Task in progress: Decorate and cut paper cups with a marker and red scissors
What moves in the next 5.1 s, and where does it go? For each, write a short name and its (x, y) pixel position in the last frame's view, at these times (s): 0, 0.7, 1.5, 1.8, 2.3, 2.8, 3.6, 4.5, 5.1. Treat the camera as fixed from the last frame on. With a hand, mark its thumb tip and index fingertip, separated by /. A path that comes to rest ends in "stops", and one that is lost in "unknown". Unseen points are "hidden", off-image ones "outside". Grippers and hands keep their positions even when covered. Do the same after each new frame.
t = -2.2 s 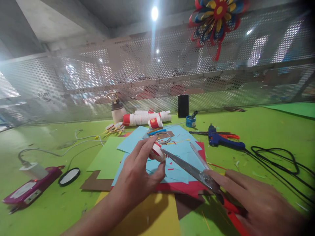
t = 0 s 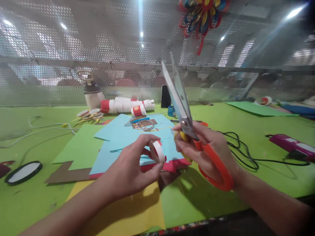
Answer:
red-handled scissors: (188, 129) (187, 137) (193, 143) (190, 146) (190, 148) (189, 149) (189, 149) (190, 149) (190, 151)
cut paper cup base: (157, 152) (149, 143) (139, 147) stops
left hand: (159, 164)/(162, 142) (150, 151)/(155, 127) (133, 130)/(151, 146) (133, 127)/(152, 148) (131, 125)/(151, 144) (130, 125)/(150, 142) (131, 126)/(150, 145) (132, 126)/(151, 145) (132, 126)/(151, 147)
right hand: (179, 143)/(175, 131) (179, 137)/(177, 129) (200, 142)/(187, 132) (201, 146)/(184, 136) (198, 148)/(182, 140) (197, 151)/(181, 141) (198, 149)/(182, 140) (199, 151)/(181, 139) (197, 151)/(181, 141)

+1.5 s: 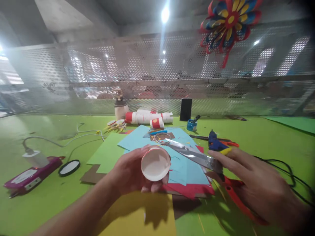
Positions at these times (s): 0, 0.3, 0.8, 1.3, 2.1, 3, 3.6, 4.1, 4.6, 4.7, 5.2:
red-handled scissors: (216, 168) (212, 171) (212, 173) (211, 174) (211, 174) (212, 174) (213, 177) (214, 175) (217, 166) (219, 160) (202, 173)
cut paper cup base: (156, 164) (156, 164) (155, 162) (156, 161) (155, 161) (157, 162) (156, 162) (153, 159) (158, 162) (165, 170) (181, 192)
left hand: (151, 147)/(167, 165) (151, 143)/(168, 167) (150, 142)/(167, 163) (149, 141)/(166, 161) (150, 142)/(167, 163) (150, 142)/(167, 164) (150, 142)/(167, 167) (147, 141)/(163, 164) (154, 143)/(171, 161) (161, 148)/(176, 171) (179, 167)/(191, 206)
right hand: (226, 169)/(208, 154) (227, 173)/(205, 158) (223, 175)/(202, 162) (222, 179)/(201, 163) (223, 176)/(202, 162) (225, 179)/(201, 161) (221, 179)/(200, 163) (211, 182)/(199, 167) (205, 169)/(202, 160) (204, 170)/(199, 155) (190, 189)/(183, 163)

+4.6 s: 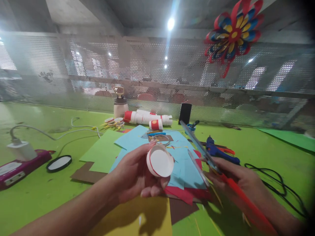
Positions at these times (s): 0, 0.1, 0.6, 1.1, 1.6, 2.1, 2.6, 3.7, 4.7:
red-handled scissors: (217, 170) (220, 164) (204, 176) (209, 172) (207, 180) (212, 173) (210, 183) (208, 185) (201, 188)
cut paper cup base: (160, 161) (166, 170) (181, 195) (181, 195) (182, 198) (178, 173) (161, 148) (155, 145) (153, 149)
left hand: (157, 142)/(173, 162) (162, 148)/(178, 173) (180, 169)/(191, 209) (177, 166)/(195, 215) (179, 168)/(193, 214) (176, 166)/(186, 165) (169, 159)/(164, 136) (164, 154)/(154, 137) (157, 157)/(152, 144)
right hand: (205, 172)/(201, 164) (205, 174)/(199, 159) (191, 192)/(185, 164) (197, 186)/(192, 168) (193, 192)/(185, 169) (200, 177)/(195, 164) (202, 183)/(193, 176) (210, 195)/(198, 174) (208, 191)/(194, 175)

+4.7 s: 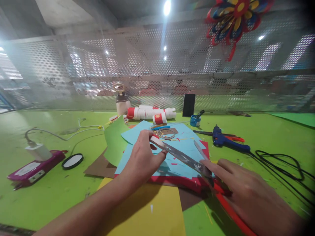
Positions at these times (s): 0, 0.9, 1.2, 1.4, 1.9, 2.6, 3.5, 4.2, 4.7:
left hand: (162, 150)/(156, 138) (167, 151)/(161, 140) (167, 152)/(161, 140) (167, 151)/(161, 140) (168, 152)/(161, 141) stops
right hand: (217, 180)/(201, 165) (222, 178)/(201, 166) (222, 178)/(202, 166) (223, 178)/(202, 165) (221, 177)/(204, 168) (221, 178)/(203, 167) (222, 178)/(204, 169) stops

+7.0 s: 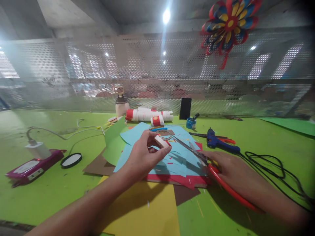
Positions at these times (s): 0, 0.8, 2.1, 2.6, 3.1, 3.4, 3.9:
red-handled scissors: (207, 163) (202, 156) (201, 160) (202, 159) (211, 148) (209, 139) (200, 137)
cut paper cup base: (161, 142) (161, 140) (163, 141) (163, 142) (170, 146) (181, 150) (189, 146)
left hand: (170, 146)/(160, 140) (170, 149)/(160, 136) (166, 146)/(164, 135) (165, 145)/(165, 136) (175, 158)/(167, 128) (183, 164)/(178, 129) (188, 162)/(189, 130)
right hand: (210, 163)/(198, 154) (212, 163)/(201, 152) (205, 164)/(197, 153) (203, 164)/(198, 154) (202, 156)/(202, 161) (194, 150)/(191, 141) (197, 149)/(192, 129)

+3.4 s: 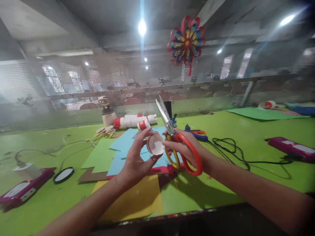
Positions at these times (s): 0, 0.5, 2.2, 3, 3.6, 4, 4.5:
red-handled scissors: (173, 133) (172, 133) (170, 160) stops
cut paper cup base: (156, 144) (163, 140) (137, 132) stops
left hand: (159, 154)/(151, 129) (164, 153)/(161, 129) (132, 131)/(139, 123) (134, 133)/(142, 123) stops
right hand: (162, 142)/(163, 136) (171, 142)/(166, 128) (162, 167)/(164, 169) (165, 165)/(164, 172) (165, 164)/(164, 169) (165, 166)/(164, 171) (165, 165)/(166, 176)

